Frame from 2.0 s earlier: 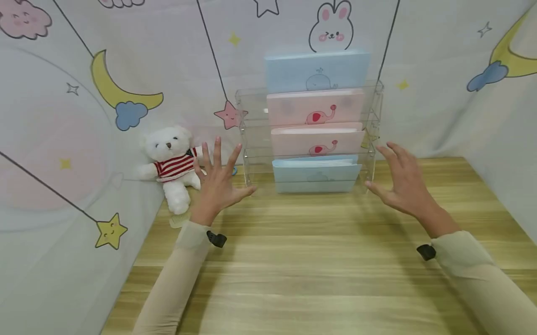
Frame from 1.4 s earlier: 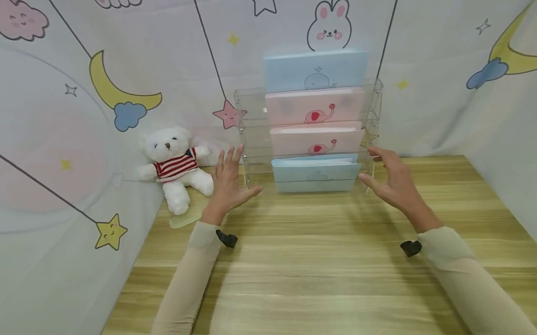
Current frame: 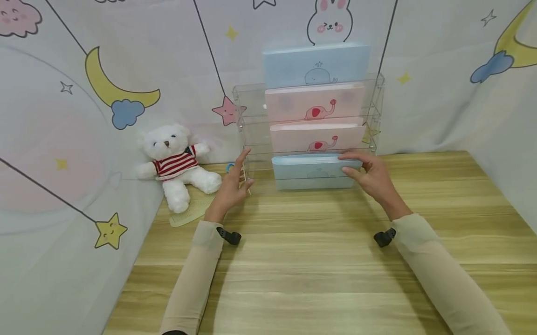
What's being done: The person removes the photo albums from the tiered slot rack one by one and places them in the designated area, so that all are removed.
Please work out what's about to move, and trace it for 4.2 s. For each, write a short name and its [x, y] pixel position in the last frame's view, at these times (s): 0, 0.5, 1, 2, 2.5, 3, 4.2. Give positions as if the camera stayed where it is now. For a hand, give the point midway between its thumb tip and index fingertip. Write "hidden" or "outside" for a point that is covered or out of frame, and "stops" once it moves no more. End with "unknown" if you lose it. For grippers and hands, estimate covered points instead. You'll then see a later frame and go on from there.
blue whale photo album: [316, 174] [316, 172] [317, 171] [317, 161] [311, 179] [306, 196] [295, 212]
right hand: [335, 162] [334, 158] [336, 157] [339, 146] [333, 161] [329, 174] [312, 185]

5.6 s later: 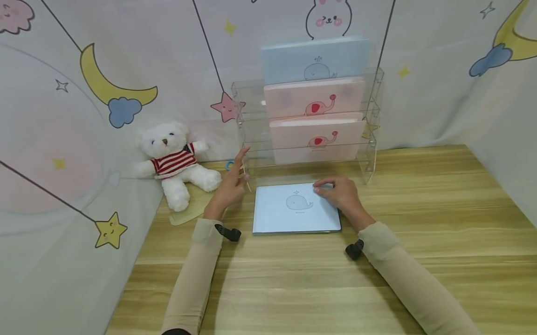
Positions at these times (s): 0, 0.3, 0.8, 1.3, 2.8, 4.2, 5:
pink elephant photo album: [316, 141] [316, 141] [316, 141] [316, 141] [316, 141] [318, 138] [322, 124]
right hand: [310, 187] [316, 186] [320, 172] [334, 145] [341, 124] [333, 122] [341, 107]

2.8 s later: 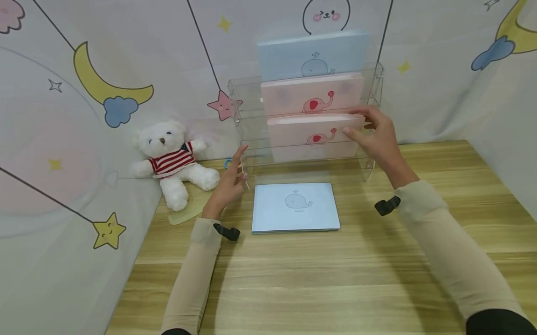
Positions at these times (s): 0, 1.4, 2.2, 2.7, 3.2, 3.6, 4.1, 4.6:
pink elephant photo album: [315, 138] [315, 136] [318, 122] [323, 118] [347, 132] [363, 147] [377, 168] [387, 188]
right hand: [340, 121] [331, 119] [340, 103] [352, 96] [374, 110] [389, 125] [402, 142] [408, 157]

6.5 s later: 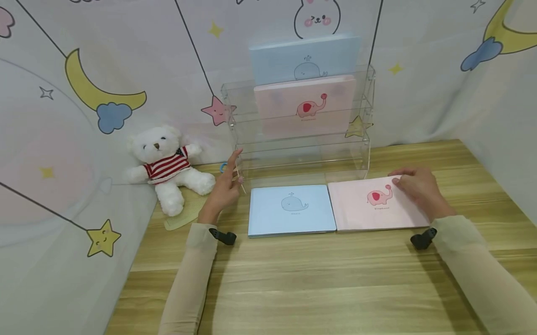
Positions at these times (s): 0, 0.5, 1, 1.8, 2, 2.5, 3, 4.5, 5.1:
right hand: [387, 179] [387, 172] [388, 150] [379, 109] [367, 99] [346, 86] [330, 85] [326, 86] [326, 81]

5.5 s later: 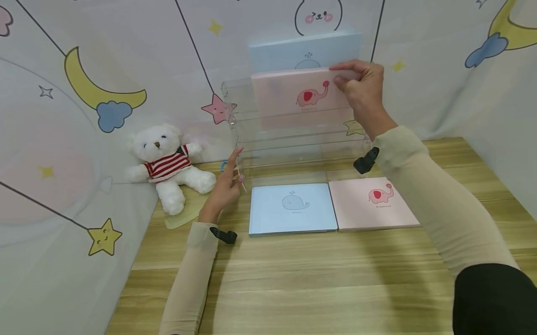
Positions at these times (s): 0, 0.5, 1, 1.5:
pink elephant photo album: [305, 98] [304, 95] [306, 91] [308, 86]
right hand: [326, 75] [326, 72] [328, 68] [331, 61]

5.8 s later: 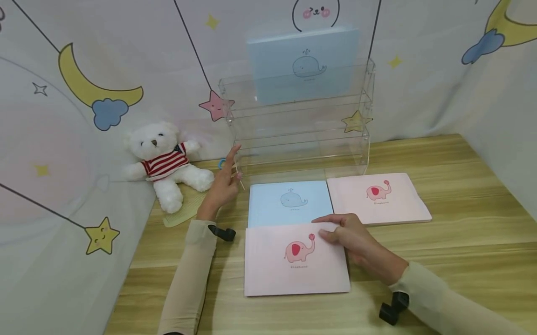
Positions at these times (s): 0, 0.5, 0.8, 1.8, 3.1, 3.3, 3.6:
right hand: [310, 226] [310, 231] [309, 232] [322, 211] [354, 91] [358, 78] [359, 67]

